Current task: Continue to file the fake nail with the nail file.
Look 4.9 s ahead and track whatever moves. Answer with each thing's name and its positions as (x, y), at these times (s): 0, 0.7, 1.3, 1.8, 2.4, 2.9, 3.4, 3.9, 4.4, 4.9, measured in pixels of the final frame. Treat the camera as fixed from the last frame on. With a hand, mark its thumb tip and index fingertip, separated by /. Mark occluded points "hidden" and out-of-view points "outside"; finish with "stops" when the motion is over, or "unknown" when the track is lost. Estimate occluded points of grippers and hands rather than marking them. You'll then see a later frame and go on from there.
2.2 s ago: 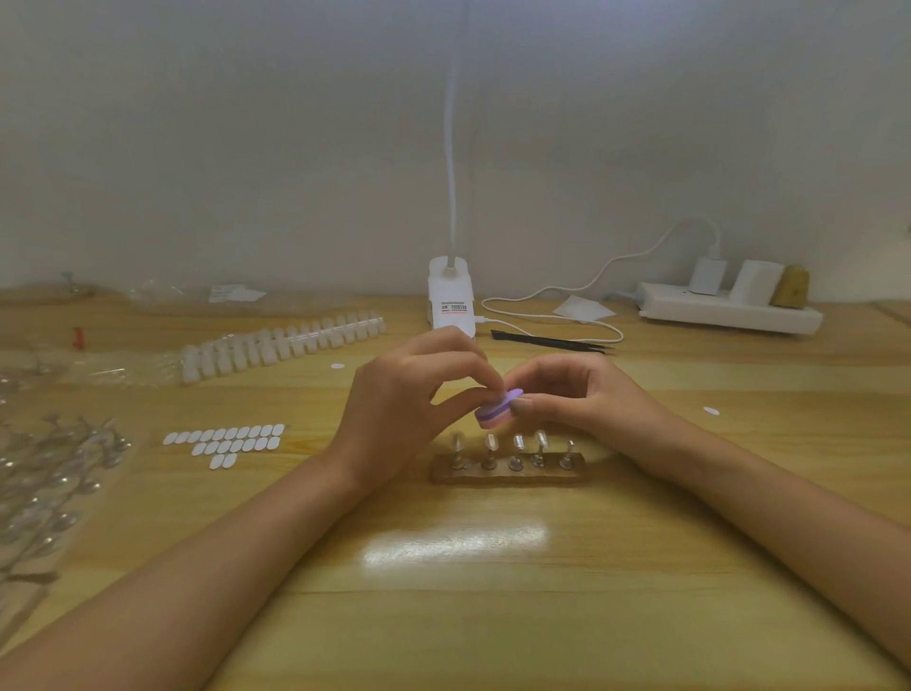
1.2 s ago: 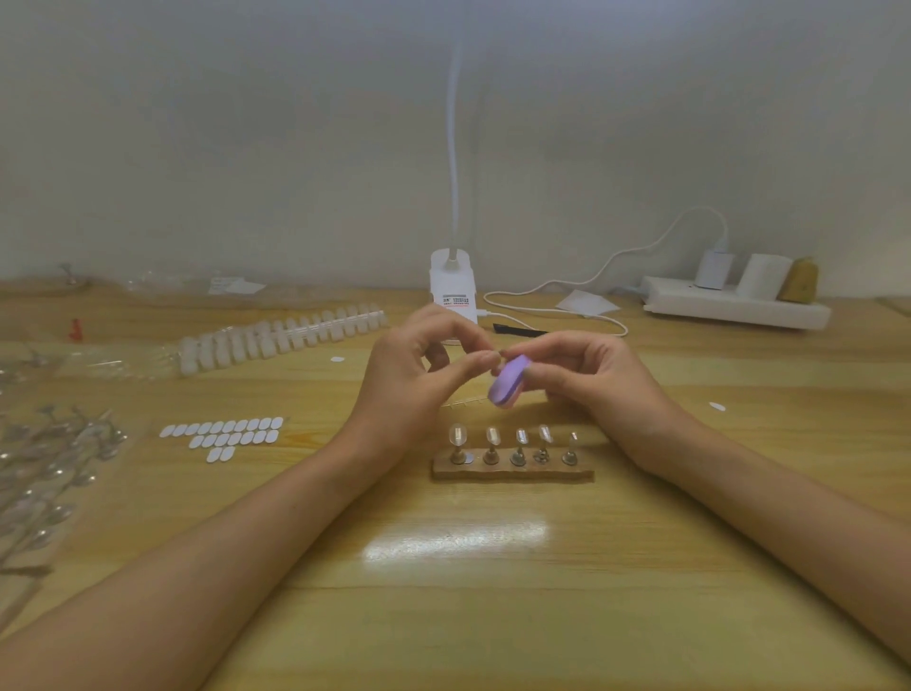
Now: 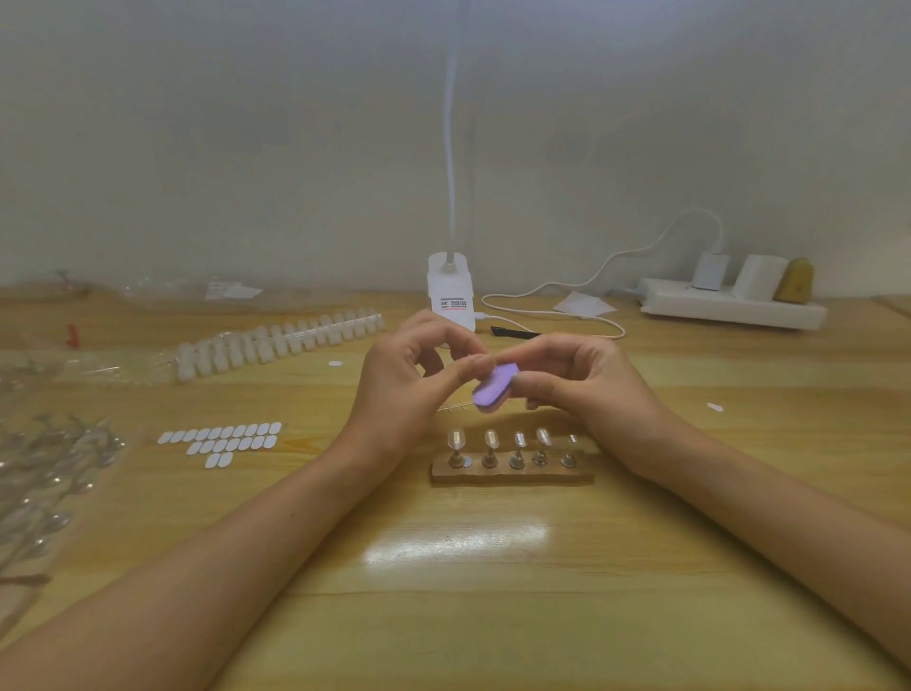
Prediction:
purple nail buffer: (495, 386) (503, 375) (525, 347) (528, 348) (497, 382) (505, 374) (532, 334) (536, 377) (548, 388) (548, 388)
clear fake nail: hidden hidden (498, 360) (495, 358) (496, 360) (493, 364) (489, 367) (488, 346) (508, 353) (587, 373)
left hand: (490, 359)/(487, 361) (492, 362)/(487, 364) (490, 362)/(485, 365) (490, 359)/(485, 360) (493, 365)/(487, 368) (492, 368)/(486, 370) (492, 369)/(484, 370) (485, 349)/(482, 354) (517, 351)/(510, 364) (611, 441)/(569, 364)
right hand: (511, 372)/(501, 353) (519, 360)/(509, 342) (533, 345)/(523, 329) (533, 344)/(524, 331) (515, 370)/(505, 353) (525, 361)/(516, 346) (543, 329)/(540, 318) (546, 376)/(548, 354) (511, 375)/(501, 342) (595, 385)/(585, 362)

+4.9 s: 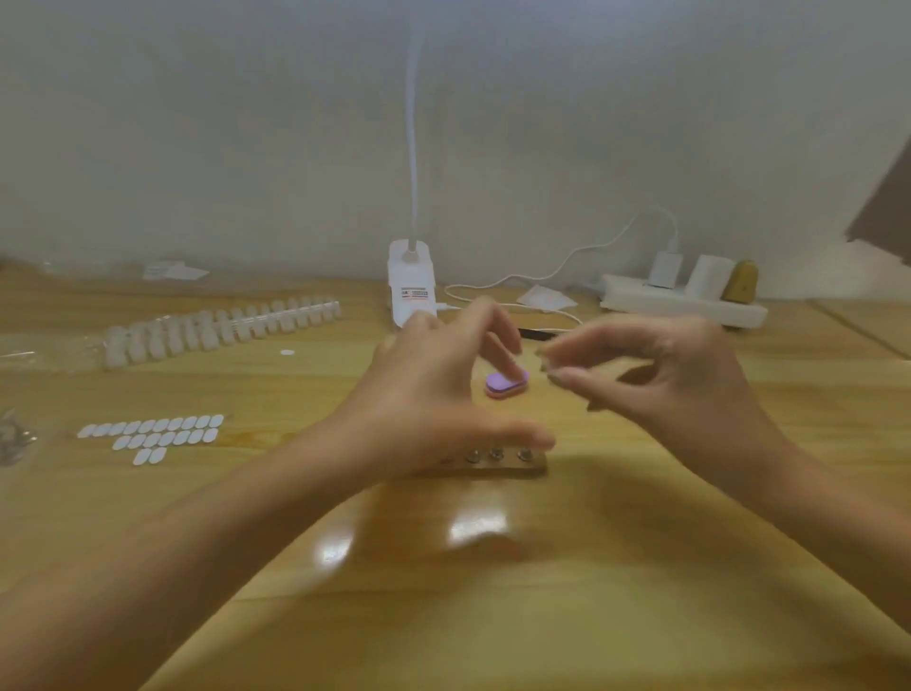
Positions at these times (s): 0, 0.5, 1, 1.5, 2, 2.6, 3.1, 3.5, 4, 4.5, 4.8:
wooden nail stand: (484, 464) (493, 458) (500, 451) (507, 446) (512, 455) (546, 435) (540, 445) (535, 449) (530, 453) (538, 453) (542, 453)
clear fake nail: (545, 366) (526, 430) (520, 426) (529, 435) (574, 443) (609, 428) (607, 437) (601, 435) (595, 428) (574, 427) (562, 426)
metal nail holder peg: (474, 456) hidden hidden hidden (526, 453) (554, 434) (548, 445) (544, 447) (550, 440) (650, 419) (650, 416)
metal nail holder peg: (525, 456) hidden hidden hidden (572, 449) (606, 433) (601, 442) (594, 445) (591, 442) (593, 433) (618, 437)
left hand: (566, 435)/(528, 357) (559, 436)/(544, 338) (548, 432)/(530, 315) (546, 454)/(535, 318) (436, 344)/(447, 311) (512, 477)/(525, 362) (488, 464)/(504, 365) (491, 463)/(502, 367) (483, 471)/(502, 374) (618, 427)/(642, 338) (617, 450)/(678, 347)
right hand: (552, 378)/(544, 355) (536, 442)/(524, 431) (529, 438)/(519, 436) (532, 445)/(510, 400) (562, 460)/(525, 356) (590, 452)/(579, 329) (586, 453)/(590, 338) (563, 461)/(569, 327) (541, 430)/(521, 337) (628, 427)/(634, 316) (632, 424)/(639, 315)

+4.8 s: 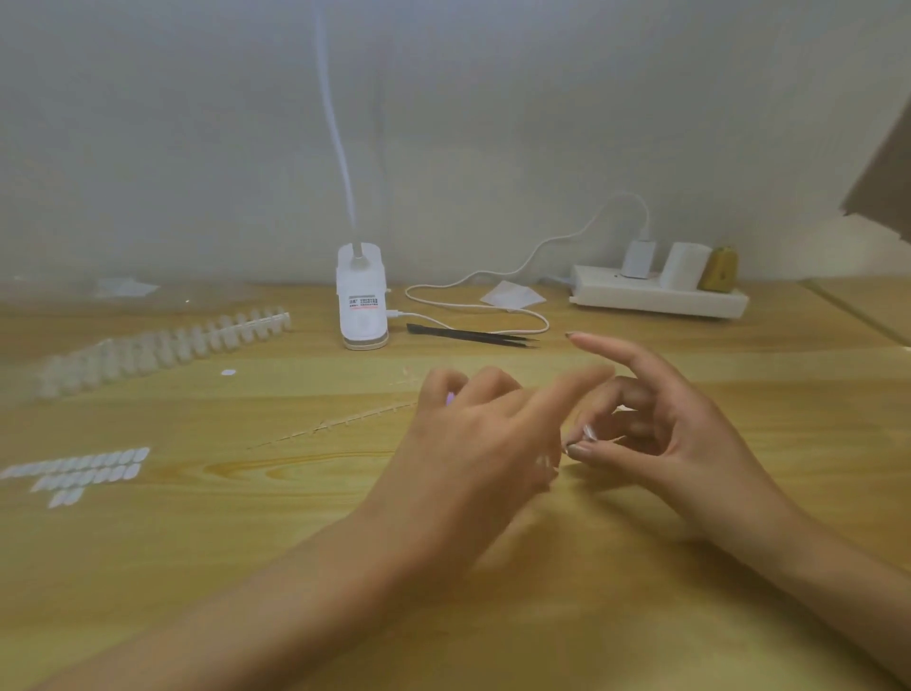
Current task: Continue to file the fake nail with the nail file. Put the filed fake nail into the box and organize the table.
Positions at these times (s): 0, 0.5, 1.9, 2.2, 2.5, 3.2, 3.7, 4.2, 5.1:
wooden nail stand: (474, 478) (482, 478) (411, 482) (405, 479) (407, 478) (427, 484) (671, 393) outside outside
clear fake nail: (487, 453) (464, 452) (399, 478) (394, 463) (396, 465) (426, 472) hidden hidden hidden
metal nail holder peg: (584, 439) (528, 453) (461, 483) (453, 471) (455, 472) (485, 463) (731, 403) hidden hidden
metal nail holder peg: (547, 464) (464, 461) (397, 487) (391, 478) (393, 479) (422, 480) (668, 386) hidden hidden
left hand: (550, 476)/(605, 368) (487, 440)/(500, 339) (336, 501)/(350, 382) (340, 493)/(343, 381) (340, 499)/(349, 385) (360, 515)/(380, 398) (522, 501)/(568, 438) (705, 494)/(691, 470) (691, 493)/(686, 472)
right hand: (567, 446)/(572, 328) (518, 462)/(493, 364) (474, 477)/(437, 381) (468, 410)/(447, 389) (507, 421)/(457, 405) (487, 487)/(474, 461) (715, 436)/(710, 395) outside (878, 375)/(867, 356)

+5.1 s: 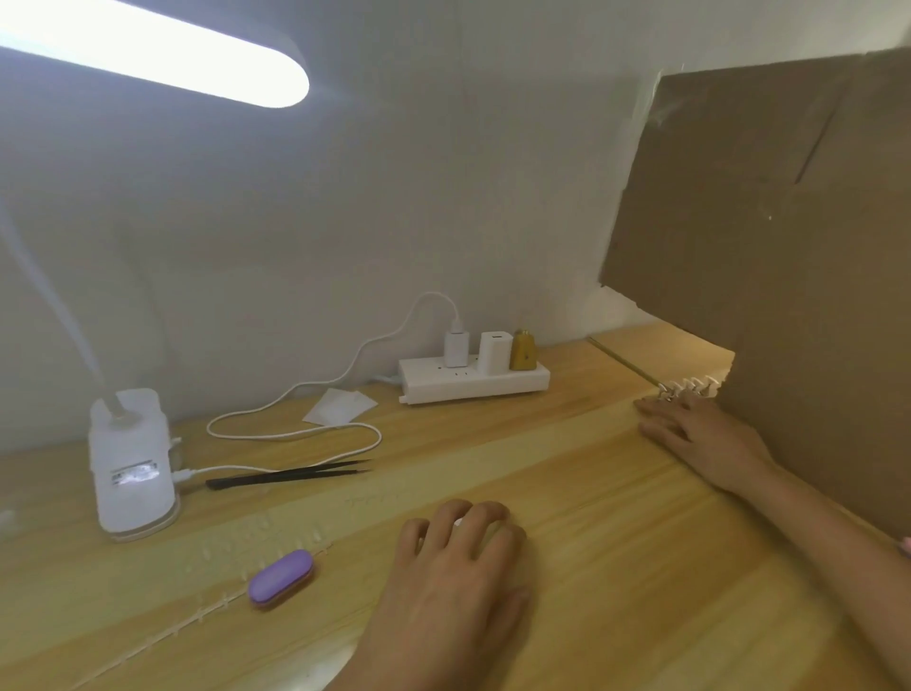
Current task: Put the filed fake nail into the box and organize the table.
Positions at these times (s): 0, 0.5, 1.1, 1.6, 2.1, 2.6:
purple nail buffer: (280, 578) (280, 578) (365, 489) (446, 472) stops
left hand: (529, 614)/(525, 580) (541, 610)/(567, 592) outside outside/(150, 641) outside outside
right hand: (646, 422)/(637, 403) (551, 453)/(526, 439) (355, 511)/(372, 490) (478, 540)/(469, 531) (450, 533)/(450, 536) outside

